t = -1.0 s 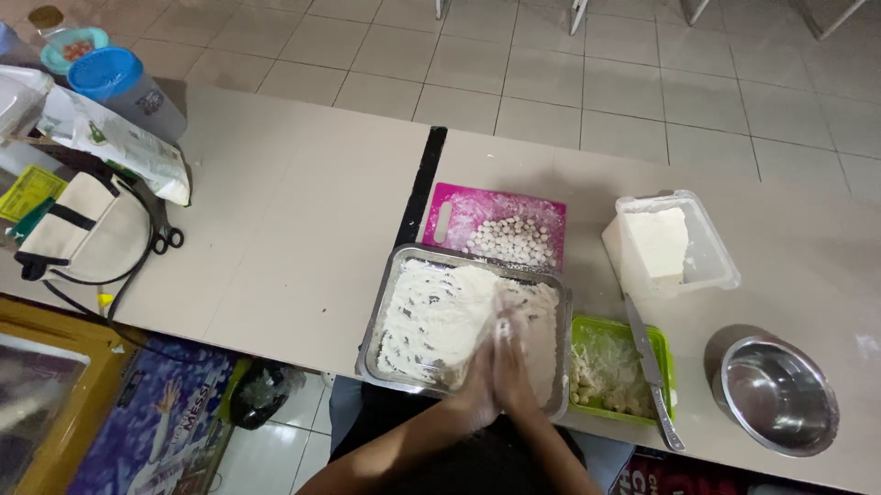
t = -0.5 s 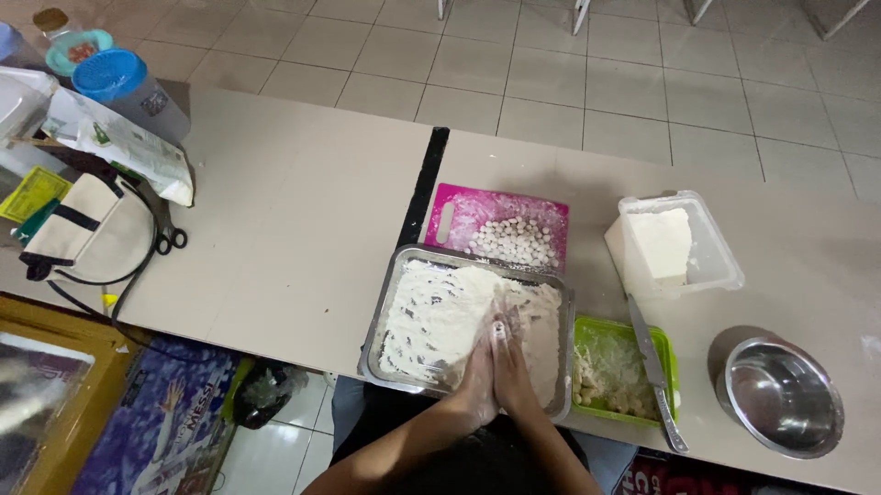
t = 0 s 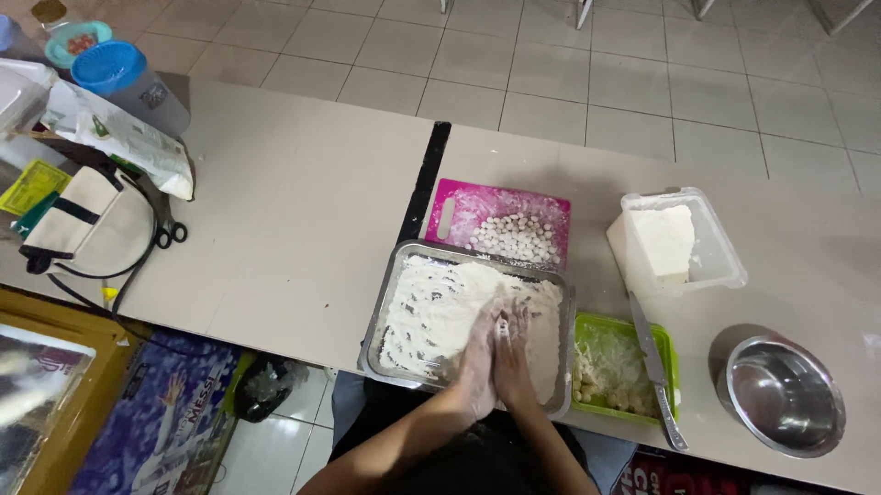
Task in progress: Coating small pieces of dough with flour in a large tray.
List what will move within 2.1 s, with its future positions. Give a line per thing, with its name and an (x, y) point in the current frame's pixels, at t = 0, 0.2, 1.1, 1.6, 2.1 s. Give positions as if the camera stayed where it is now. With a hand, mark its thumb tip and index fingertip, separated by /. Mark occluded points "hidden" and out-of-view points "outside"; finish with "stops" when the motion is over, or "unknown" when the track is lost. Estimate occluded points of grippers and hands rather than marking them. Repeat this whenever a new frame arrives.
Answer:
small white dough ball: hidden hidden (496, 344) (531, 290) (532, 222)
left hand: (482, 313)/(504, 309) (461, 310)/(492, 315) (445, 303)/(457, 301) (433, 299)/(446, 293) (458, 306)/(466, 303)
right hand: (494, 339)/(495, 313) (493, 341)/(494, 322) (507, 342)/(498, 336) (527, 292)/(525, 286) (529, 228)/(524, 215)

